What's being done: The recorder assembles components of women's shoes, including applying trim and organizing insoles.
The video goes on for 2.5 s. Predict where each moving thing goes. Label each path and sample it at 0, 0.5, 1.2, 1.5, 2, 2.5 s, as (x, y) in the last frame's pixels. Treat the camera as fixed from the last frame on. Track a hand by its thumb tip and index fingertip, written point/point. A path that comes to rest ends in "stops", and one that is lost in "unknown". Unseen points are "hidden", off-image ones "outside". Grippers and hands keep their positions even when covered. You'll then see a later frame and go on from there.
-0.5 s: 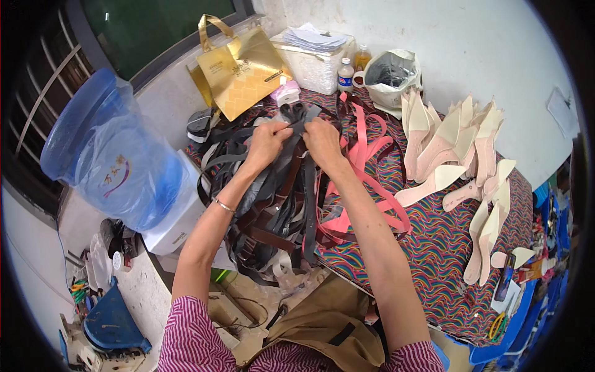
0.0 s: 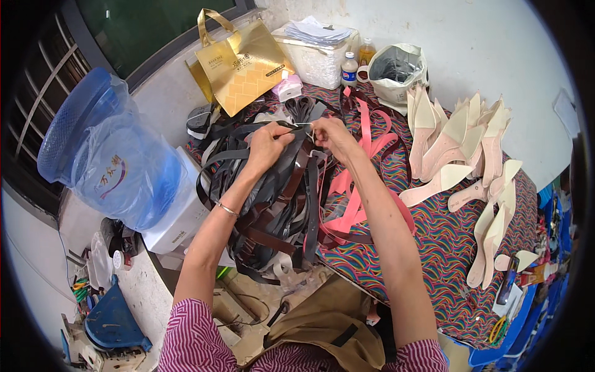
white tying string: (303, 124) (293, 134) (303, 130) stops
long pink strap: (363, 177) (363, 177) (363, 177) (363, 177) (365, 175) (394, 181)
left hand: (292, 137)/(291, 134) (288, 127)/(290, 125) (293, 136)/(293, 130) (295, 137)/(292, 129) (293, 138)/(290, 118) (294, 138)/(289, 115)
right hand: (311, 128)/(311, 132) (301, 147)/(295, 136) (310, 127)/(310, 131) (314, 121)/(314, 124) (345, 115)/(348, 119) (381, 139)/(379, 141)

